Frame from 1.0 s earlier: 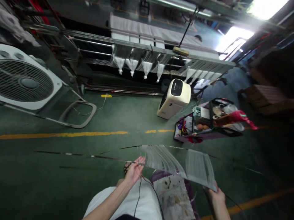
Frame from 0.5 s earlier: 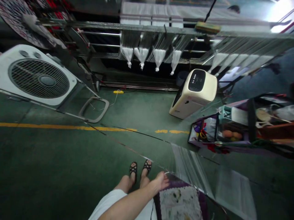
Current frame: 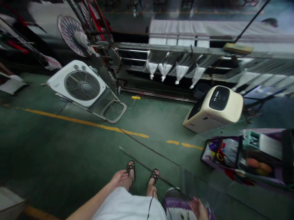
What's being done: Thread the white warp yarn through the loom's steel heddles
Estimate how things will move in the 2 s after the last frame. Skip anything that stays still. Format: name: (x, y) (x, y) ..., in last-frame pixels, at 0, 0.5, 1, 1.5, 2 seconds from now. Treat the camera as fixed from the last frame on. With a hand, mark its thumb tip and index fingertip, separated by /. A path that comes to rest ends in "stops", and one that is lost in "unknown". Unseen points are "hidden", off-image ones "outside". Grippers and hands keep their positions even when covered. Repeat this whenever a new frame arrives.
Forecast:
long flat steel rod: (170, 161) (159, 150) (159, 150) hidden hidden
left hand: (126, 172)/(127, 170) (90, 141)/(93, 140) (74, 120)/(77, 120) (90, 74)/(92, 74) (106, 63)/(108, 60)
right hand: (198, 195)/(195, 197) (148, 136)/(146, 138) (119, 112)/(119, 117) (110, 79)/(113, 83) (107, 67)/(110, 70)

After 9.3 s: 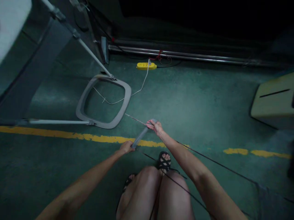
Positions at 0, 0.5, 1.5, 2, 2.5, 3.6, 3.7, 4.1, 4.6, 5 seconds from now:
long flat steel rod: (214, 161) (214, 161) (214, 161) (214, 161) (214, 161) (190, 148) (190, 148) (219, 160) (224, 167) (223, 167)
narrow bundle of grey steel heddles: (142, 134) (143, 136) (149, 143) (161, 148) (158, 146) (157, 144) (157, 145) stops
left hand: (134, 150)/(134, 148) (136, 151)/(137, 150) (141, 154)/(140, 155) (158, 148)/(157, 148) (168, 134)/(168, 134) (153, 132)/(153, 130) (152, 132)/(152, 130) (155, 130)/(155, 129) (166, 131)/(165, 130) (164, 131)/(163, 130)
right hand: (150, 120)/(150, 121) (151, 125)/(150, 126) (160, 131)/(159, 132) (169, 136)/(168, 137) (161, 133)/(160, 131) (159, 134)/(157, 131) (159, 134)/(158, 132) (192, 146)/(189, 142) (202, 155)/(199, 155) (201, 154)/(199, 154)

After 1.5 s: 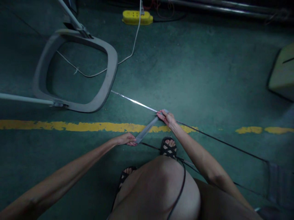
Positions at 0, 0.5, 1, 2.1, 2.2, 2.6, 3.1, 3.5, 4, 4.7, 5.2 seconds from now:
long flat steel rod: (207, 134) (207, 134) (207, 134) (204, 130) (206, 131) (240, 143) (241, 150) (238, 149) (238, 149) (240, 150) (251, 151)
narrow bundle of grey steel heddles: (148, 128) (164, 132) (160, 130) (158, 128) (158, 129) (158, 130) (162, 131) (160, 130) (160, 130) (164, 129) (165, 131)
left hand: (138, 141)/(137, 144) (161, 132)/(159, 132) (174, 113)/(173, 113) (152, 111)/(153, 110) (151, 112)/(152, 110) (156, 108)/(156, 108) (171, 109)/(169, 108) (169, 109)/(167, 108) (172, 111)/(171, 109) (171, 110)/(175, 109) (175, 112)/(168, 113)
right hand: (162, 111)/(161, 111) (175, 116)/(173, 116) (164, 112)/(163, 110) (161, 114)/(158, 111) (161, 114)/(159, 112) (205, 126)/(200, 122) (217, 137)/(212, 136) (215, 136)/(211, 136) (214, 135)/(210, 135) (214, 134)/(210, 134) (179, 137)/(180, 139)

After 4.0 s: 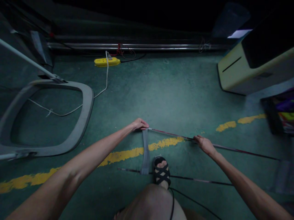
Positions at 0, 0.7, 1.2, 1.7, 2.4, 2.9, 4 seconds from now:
right hand: (197, 140)/(194, 141) (196, 140)/(194, 140) (165, 152)/(168, 154) (157, 148)/(157, 150) (202, 130)/(202, 131) (200, 130)/(200, 130) (201, 127)/(201, 129)

